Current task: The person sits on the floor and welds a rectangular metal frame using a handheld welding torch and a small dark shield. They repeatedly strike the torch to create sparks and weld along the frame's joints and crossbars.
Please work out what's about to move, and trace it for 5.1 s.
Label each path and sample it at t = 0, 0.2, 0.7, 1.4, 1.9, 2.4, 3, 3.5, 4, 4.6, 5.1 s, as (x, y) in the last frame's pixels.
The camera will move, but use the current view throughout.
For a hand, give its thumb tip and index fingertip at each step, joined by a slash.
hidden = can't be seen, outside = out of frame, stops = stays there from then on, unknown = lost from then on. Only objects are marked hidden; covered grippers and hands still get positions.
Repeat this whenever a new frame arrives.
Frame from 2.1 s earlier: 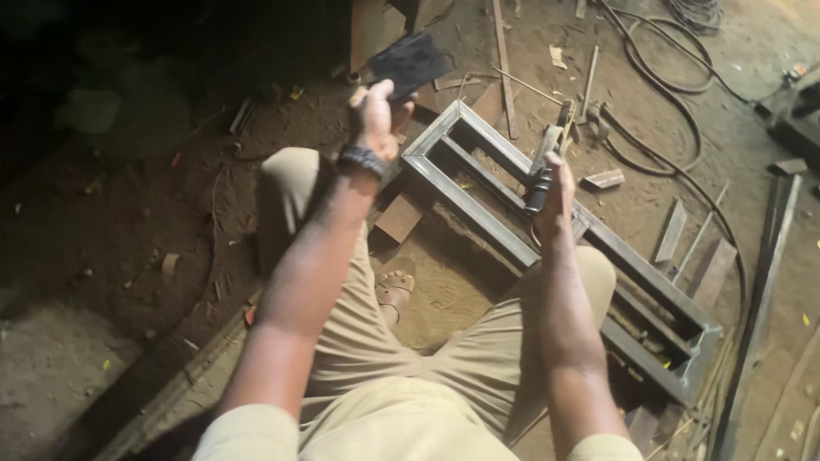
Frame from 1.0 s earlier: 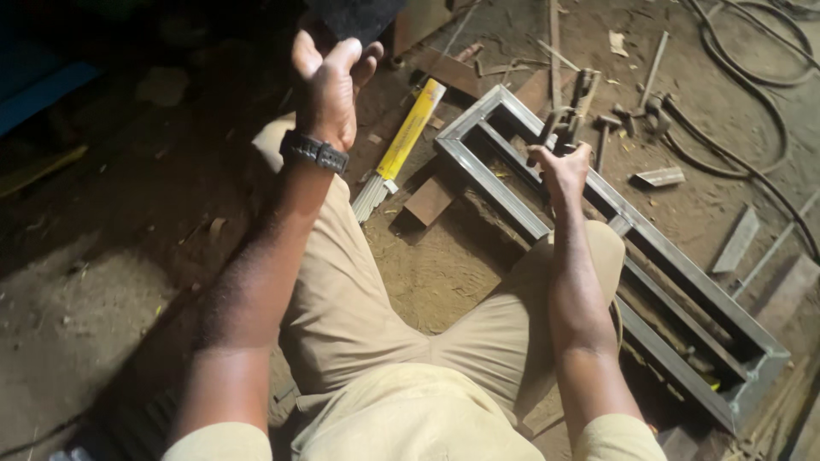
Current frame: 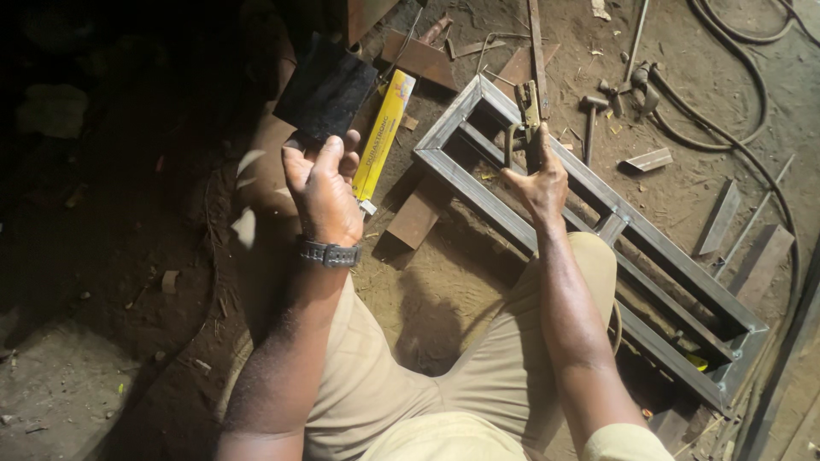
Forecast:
dark rectangular welding glass: (325, 91) (351, 94) (506, 158) (500, 167) (502, 165) (425, 114) (373, 112) (389, 115) (505, 164) (396, 109) (402, 112)
left hand: (338, 141)/(319, 131) (358, 145)/(341, 132) (455, 197)/(454, 159) (457, 202)/(457, 170) (461, 197)/(462, 161) (410, 157)/(399, 147) (375, 152)/(361, 141) (385, 156)/(371, 141) (457, 194)/(459, 167) (389, 153)/(371, 136) (392, 157)/(376, 142)
right hand: (506, 173)/(549, 124) (503, 174)/(546, 124) (502, 169)/(526, 147) (507, 166)/(525, 147) (510, 167)/(522, 150) (505, 170)/(555, 127) (500, 174)/(546, 127) (500, 174)/(544, 128) (517, 165)/(525, 150) (501, 173)/(546, 126) (499, 175)/(541, 127)

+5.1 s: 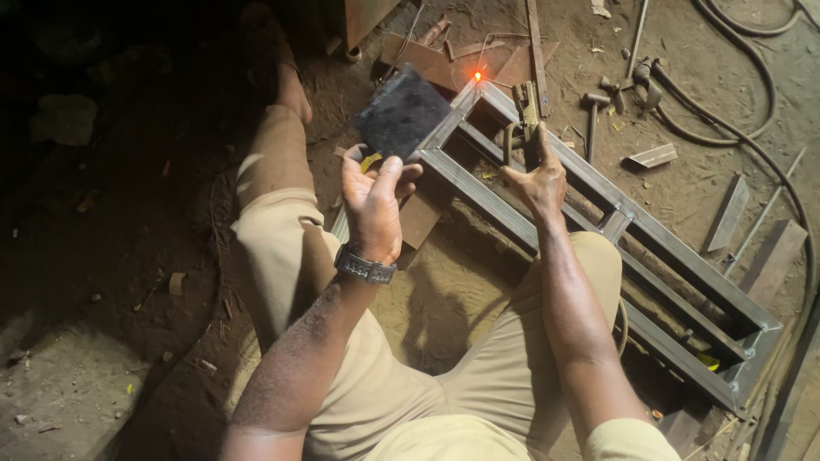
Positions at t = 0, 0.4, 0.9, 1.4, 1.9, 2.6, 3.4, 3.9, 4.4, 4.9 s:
dark rectangular welding glass: (402, 114) (500, 154) (423, 110) (412, 117) (499, 157) (391, 111) (490, 163) (391, 112) (489, 154) (388, 110)
left hand: (394, 160)/(377, 144) (455, 193)/(450, 156) (410, 157)/(394, 136) (403, 162)/(388, 145) (455, 196)/(451, 160) (389, 157)/(371, 141) (440, 181)/(437, 154) (385, 158)/(366, 141) (445, 189)/(442, 156) (386, 149)/(368, 133)
right hand: (503, 171)/(545, 121) (514, 157)/(533, 133) (505, 167)/(549, 119) (501, 170)/(542, 121) (511, 156)/(524, 141) (501, 170)/(543, 121) (508, 163)/(538, 127) (498, 171)/(541, 121) (505, 167)/(534, 129) (507, 169)/(551, 124)

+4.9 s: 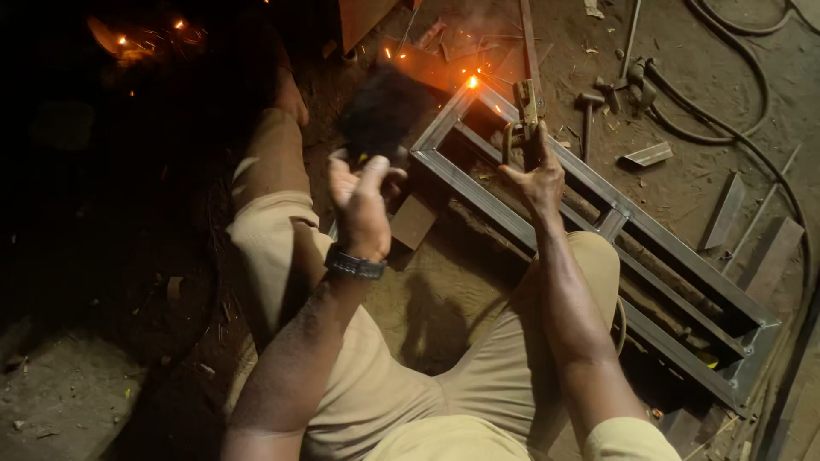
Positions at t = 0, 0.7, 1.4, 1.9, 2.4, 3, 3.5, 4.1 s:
dark rectangular welding glass: (382, 114) (400, 116) (422, 120) (382, 115) (482, 161) (377, 108) (453, 129) (468, 143)
left hand: (381, 154)/(362, 137) (391, 160)/(377, 140) (403, 164)/(390, 143) (378, 158)/(361, 140) (444, 190)/(449, 185) (370, 157)/(353, 140) (421, 175)/(412, 149) (421, 176)/(413, 145)

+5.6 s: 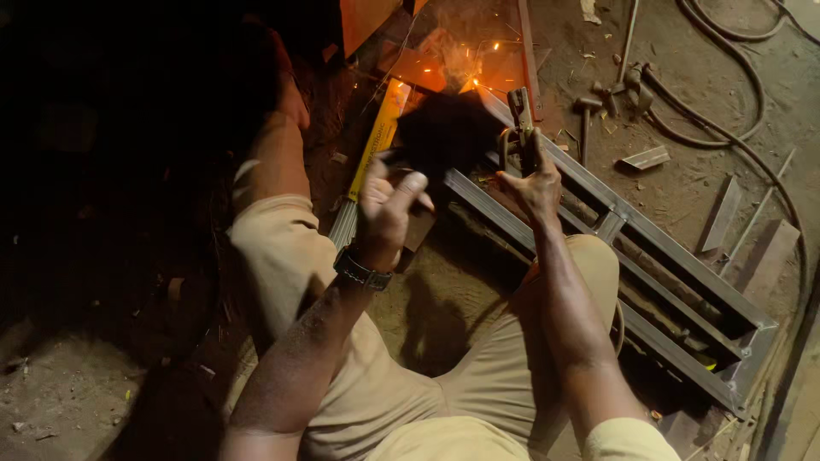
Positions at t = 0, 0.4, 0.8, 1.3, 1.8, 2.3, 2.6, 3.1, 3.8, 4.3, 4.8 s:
dark rectangular welding glass: (450, 132) (376, 116) (469, 143) (440, 132) (413, 121) (489, 167) (489, 162) (391, 115) (489, 166) (463, 139) (415, 124)
left hand: (420, 176)/(408, 149) (373, 160)/(357, 146) (434, 184)/(426, 154) (432, 184)/(431, 169) (395, 167)/(380, 148) (446, 201)/(442, 169) (442, 196)/(436, 158) (380, 161)/(360, 146) (444, 200)/(439, 164) (431, 181)/(423, 150) (398, 166)/(382, 147)
right hand: (501, 173)/(534, 129) (496, 177)/(535, 128) (499, 174)/(533, 131) (503, 171)/(533, 133) (495, 179)/(534, 129) (504, 167)/(522, 143) (514, 161)/(524, 146) (497, 179)/(536, 131) (499, 173)/(526, 138) (499, 173)/(535, 131) (496, 179)/(535, 131)

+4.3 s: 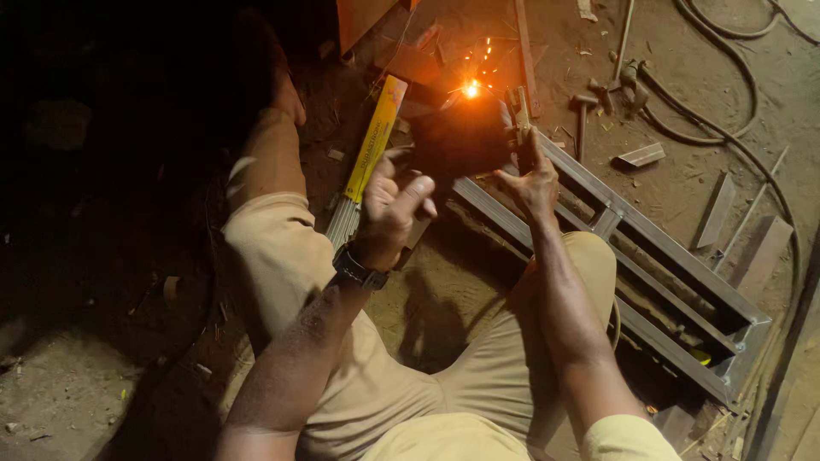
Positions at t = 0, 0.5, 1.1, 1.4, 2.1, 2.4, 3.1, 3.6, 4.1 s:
dark rectangular welding glass: (460, 138) (412, 123) (490, 168) (487, 164) (383, 121) (378, 124) (466, 173) (469, 170) (412, 142)
welding torch (electrode holder): (521, 133) (516, 136) hidden hidden (505, 159) (504, 157) hidden hidden (501, 155)
left hand: (428, 180)/(419, 149) (395, 166)/(379, 147) (447, 202)/(445, 163) (445, 200)/(442, 160) (373, 170)/(358, 151) (369, 170)/(353, 153) (435, 205)/(430, 172) (434, 208)/(431, 173) (399, 183)/(384, 161)
right hand: (498, 172)/(533, 129) (494, 178)/(532, 129) (505, 171)/(516, 157) (509, 170)/(523, 148) (490, 206)/(528, 156) (489, 205)/(527, 155) (489, 200)/(508, 177) (481, 197)/(511, 160) (484, 200)/(522, 152)

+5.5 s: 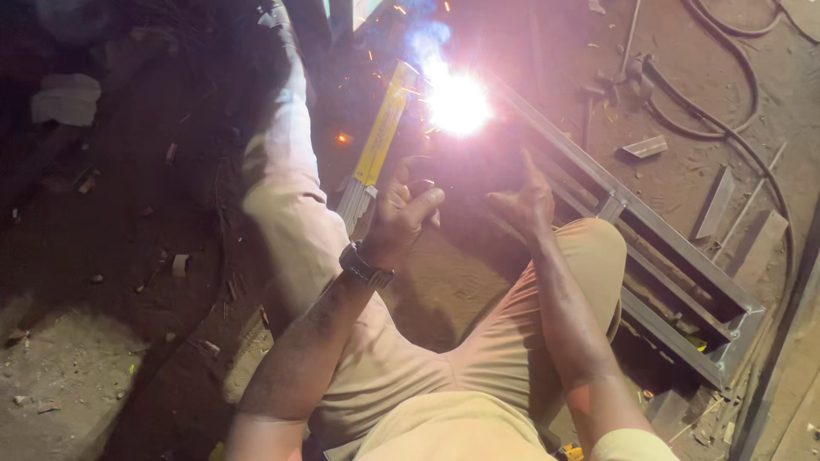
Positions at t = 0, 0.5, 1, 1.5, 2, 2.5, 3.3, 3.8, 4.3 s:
dark rectangular welding glass: (470, 156) (470, 156) (372, 111) (465, 156) (472, 163) (420, 134) (363, 140) (402, 161) (443, 181)
welding torch (electrode holder): hidden hidden (505, 150) (506, 148) (507, 145) (508, 143) (479, 168) (483, 169) (486, 171)
left hand: (440, 194)/(436, 161) (438, 193)/(432, 159) (368, 159)/(351, 143) (434, 195)/(427, 164) (438, 197)/(434, 162) (397, 174)/(382, 151) (359, 182)/(342, 167) (408, 206)/(400, 178) (408, 206)/(397, 171)
right hand: (489, 194)/(525, 148) (489, 195)/(527, 149) (488, 195)/(525, 147) (481, 194)/(520, 145) (474, 192)/(512, 149) (490, 193)/(528, 145) (477, 219)/(499, 163) stops

